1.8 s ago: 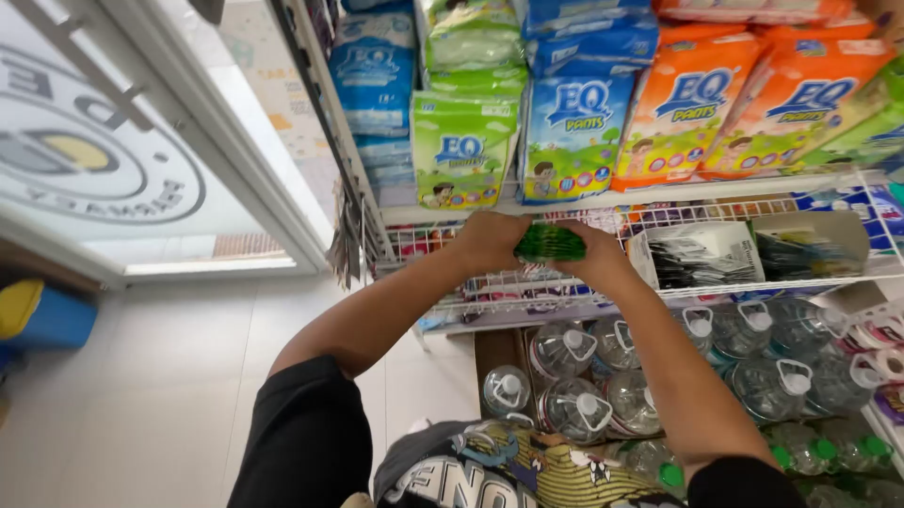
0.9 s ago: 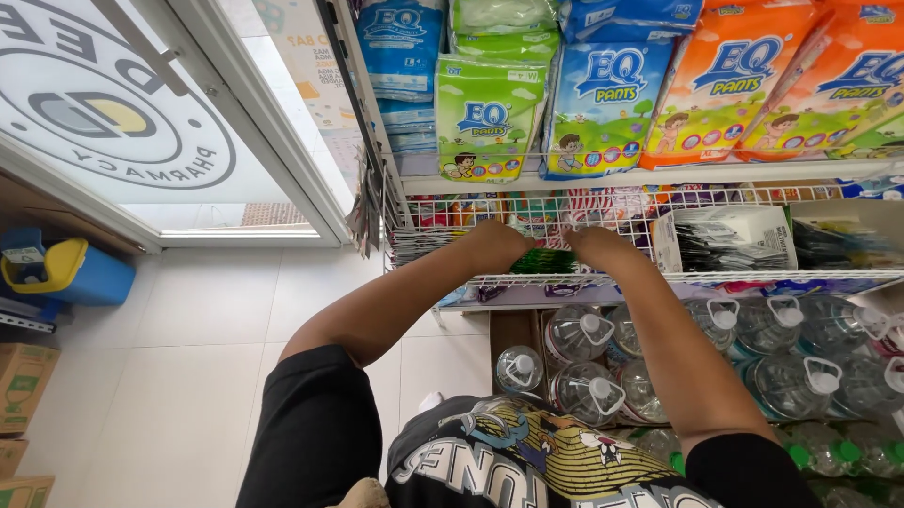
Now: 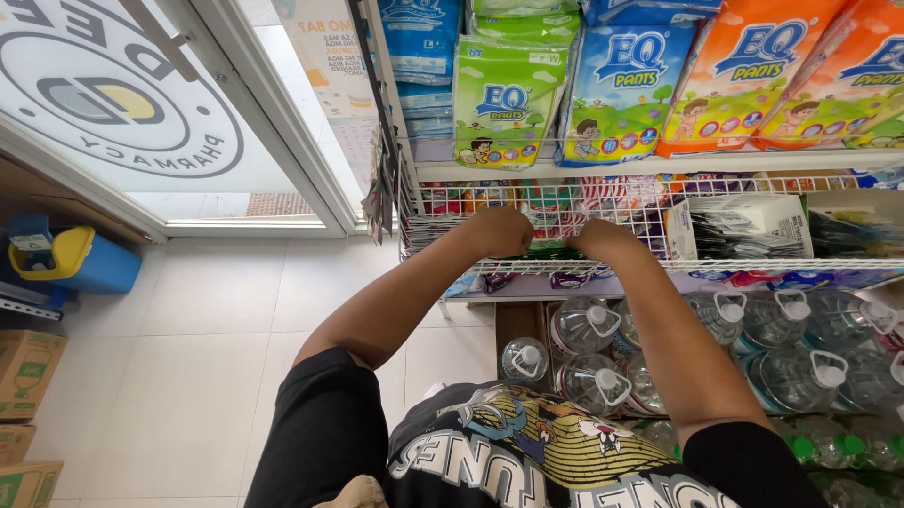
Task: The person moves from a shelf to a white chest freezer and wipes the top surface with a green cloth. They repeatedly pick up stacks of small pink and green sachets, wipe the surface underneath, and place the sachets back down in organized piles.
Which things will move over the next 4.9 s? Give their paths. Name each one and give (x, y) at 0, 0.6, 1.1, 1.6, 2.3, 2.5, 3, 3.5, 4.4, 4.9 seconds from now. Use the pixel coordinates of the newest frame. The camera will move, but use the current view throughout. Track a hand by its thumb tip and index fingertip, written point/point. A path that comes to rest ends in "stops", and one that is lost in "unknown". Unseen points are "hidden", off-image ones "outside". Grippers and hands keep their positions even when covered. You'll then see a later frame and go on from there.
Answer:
bundle of dark green sachets: (551, 253) (543, 261) (540, 276) (540, 276) hidden hidden hidden hidden hidden hidden
left hand: (525, 250)/(524, 249) (523, 256)/(525, 253) (519, 277)/(518, 259) (460, 351)/(465, 299) outside outside outside outside outside outside
right hand: (559, 243)/(589, 251) (549, 244)/(574, 257) (541, 260)/(534, 250) (541, 318)/(526, 303) outside outside outside outside outside unknown

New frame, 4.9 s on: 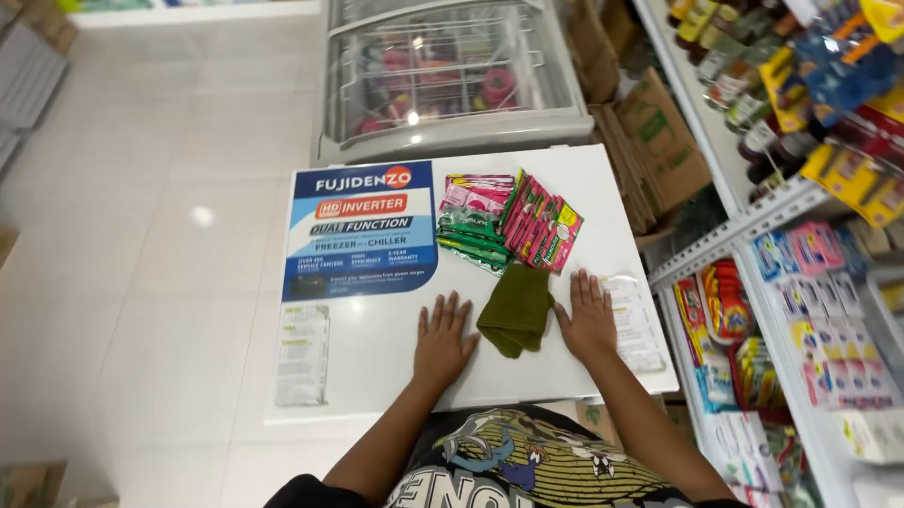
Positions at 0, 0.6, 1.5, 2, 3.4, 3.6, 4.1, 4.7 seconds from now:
olive green cloth: (516, 309) (516, 309) (516, 309) (516, 309) (465, 374) (433, 366) (336, 335) (342, 329)
stack of pink Palmolive sachets: (540, 222) (540, 222) (511, 247) (516, 255) (481, 305) (442, 304) (386, 319) (399, 315)
left hand: (479, 334)/(468, 301) (432, 284)/(407, 266) (423, 276)/(401, 260) (423, 274)/(403, 258) (457, 400)/(473, 366) (427, 377)/(437, 359) (342, 356)/(338, 339) (344, 351)/(339, 336)
right hand: (554, 303)/(573, 276) (549, 312)/(561, 264) (545, 264)/(504, 226) (541, 265)/(531, 233) (491, 332)/(505, 298) (452, 332)/(460, 294) (392, 337)/(384, 280) (493, 290)/(507, 257)

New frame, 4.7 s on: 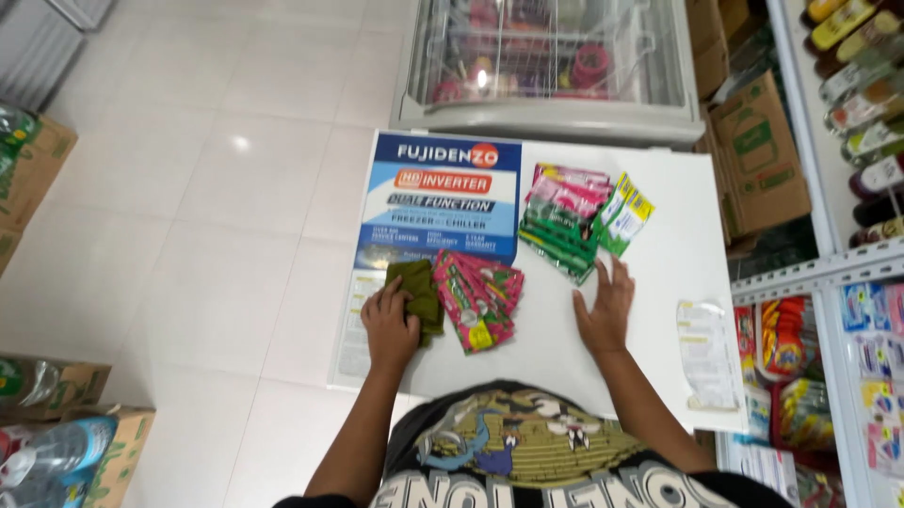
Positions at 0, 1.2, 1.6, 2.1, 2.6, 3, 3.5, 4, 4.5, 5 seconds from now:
olive green cloth: (415, 296) (415, 296) (415, 296) (415, 296) (415, 296) (415, 296) (436, 291) (433, 259) (678, 360) (704, 332)
small bunch of pink Palmolive sachets: hidden hidden hidden hidden (462, 300) (456, 295) (542, 340) (603, 358) (686, 333) (683, 372)
pile of green Sunsilk sachets: (559, 237) (537, 232) stops
left hand: (411, 318)/(409, 302) (409, 312)/(408, 299) (408, 312)/(407, 298) (414, 315)/(410, 301) (412, 315)/(409, 301) (414, 316)/(411, 299) (450, 320)/(447, 270) (446, 259)/(415, 239) (703, 410)/(703, 349) (724, 321)/(700, 269)
right hand: (574, 289)/(598, 259) (535, 270)/(573, 242) (542, 274)/(584, 242) (453, 335)/(483, 280) (460, 336)/(464, 311) (455, 326)/(460, 303) (571, 318)/(524, 323) (617, 348)/(589, 334) (660, 351)/(641, 351) (690, 362)/(670, 346)

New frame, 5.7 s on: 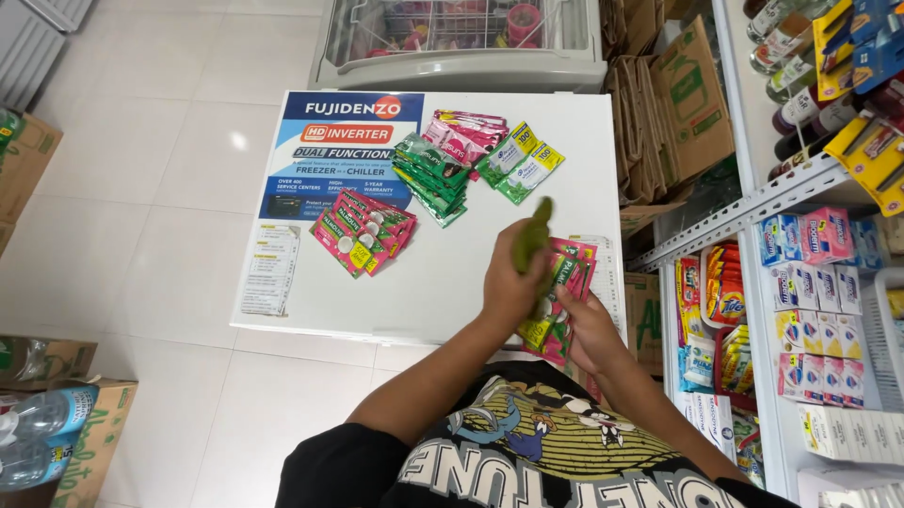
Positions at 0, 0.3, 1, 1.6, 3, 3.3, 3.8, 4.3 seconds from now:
olive green cloth: (533, 243) (529, 265) (592, 314) (557, 263) (489, 279) (483, 297) (526, 356) (541, 319)
small bunch of pink Palmolive sachets: (561, 294) (570, 291) (583, 260) (597, 284) (567, 316) (545, 333) (571, 308) (526, 383)
pink Palmolive sachet: hidden hidden hidden hidden (469, 246) (494, 264) stops
left hand: (548, 250)/(526, 217) (572, 275)/(559, 242) (595, 332)/(605, 309) (562, 294)/(561, 245) (482, 286)/(495, 274) (473, 305)/(492, 295) (520, 404)/(560, 361) (563, 326)/(579, 288)
right hand: (561, 288)/(551, 278) (566, 282)/(557, 274) (589, 273)/(566, 288) (580, 277)/(570, 282) (588, 300)/(569, 288) (578, 321)/(544, 304) (556, 341)/(545, 330) (531, 371)/(540, 362)

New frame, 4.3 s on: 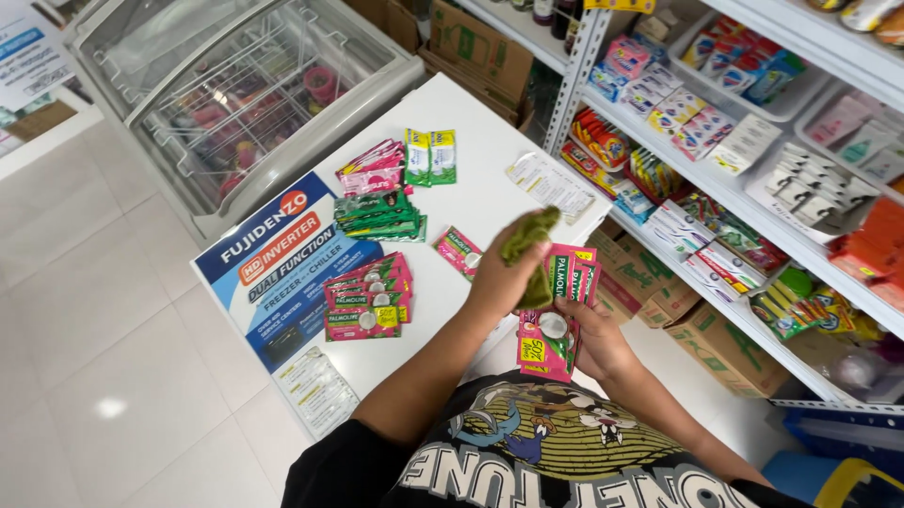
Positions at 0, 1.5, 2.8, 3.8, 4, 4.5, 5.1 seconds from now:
olive green cloth: (530, 251) outside outside (741, 376) (621, 323) (422, 238) (452, 274)
small bunch of pink Palmolive sachets: (557, 310) outside outside (856, 439) (803, 400) (622, 342) (562, 289)
pink Palmolive sachet: hidden outside hidden outside (769, 373) (581, 289) (403, 209)
left hand: (548, 240)/(533, 210) outside outside (785, 405)/(757, 358) (661, 339)/(635, 300) (419, 241)/(411, 224) (469, 293)/(452, 257)
right hand: (553, 299)/(552, 288) outside outside (837, 415)/(826, 408) (807, 376)/(787, 365) (657, 323)/(604, 297) (585, 257)/(543, 254)

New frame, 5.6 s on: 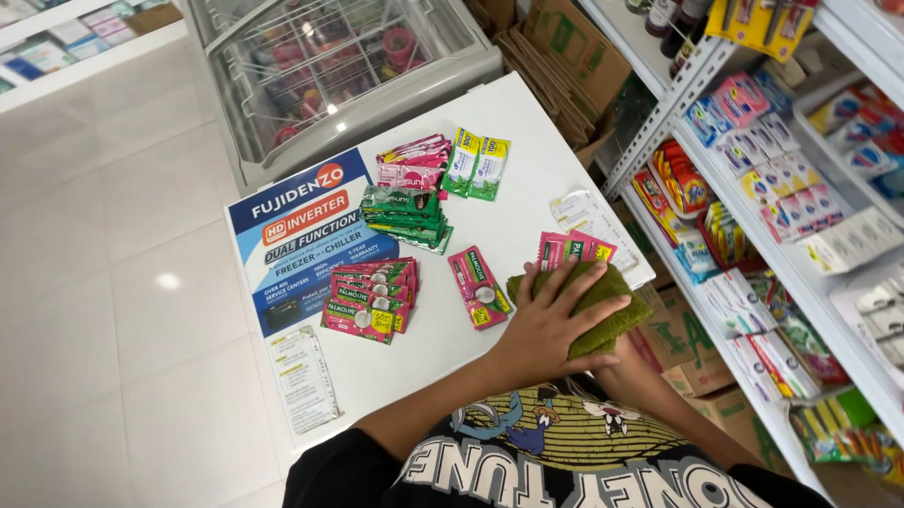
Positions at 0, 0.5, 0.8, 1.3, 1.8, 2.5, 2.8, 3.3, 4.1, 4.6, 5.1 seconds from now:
olive green cloth: (593, 303) (517, 193) (599, 247) (512, 233) (490, 244) (515, 232) (587, 241) (519, 223) (507, 299) (511, 238) (588, 231)
small bunch of pink Palmolive sachets: (575, 254) (561, 267) (566, 209) (567, 258) (583, 238) (576, 243) (599, 215) (596, 254) (583, 260) (563, 263) (564, 306)
pink Palmolive sachet: hidden hidden hidden (559, 262) (524, 227) (510, 259) (501, 280) (501, 280) hidden hidden hidden
pink Palmolive sachet: hidden hidden hidden hidden hidden (561, 253) (548, 215) (562, 283) (490, 268) stops
left hand: (620, 362)/(627, 299) (535, 204)/(506, 170) (650, 294)/(627, 225) (543, 229)/(489, 202) (507, 239)/(484, 219) (552, 252)/(504, 201) (618, 279)/(621, 228) (550, 253)/(529, 198) (507, 305)/(511, 286) (548, 277)/(507, 215) (600, 254)/(593, 208)
right hand: (624, 301)/(590, 305) (580, 239)/(545, 250) (577, 221)/(553, 242) (553, 239)/(542, 251) (574, 215)/(559, 219) (571, 231)/(552, 240) (587, 264)/(569, 255) (582, 281)/(577, 273) (594, 227)/(553, 232) (578, 241)/(553, 247) (573, 241)/(545, 250)

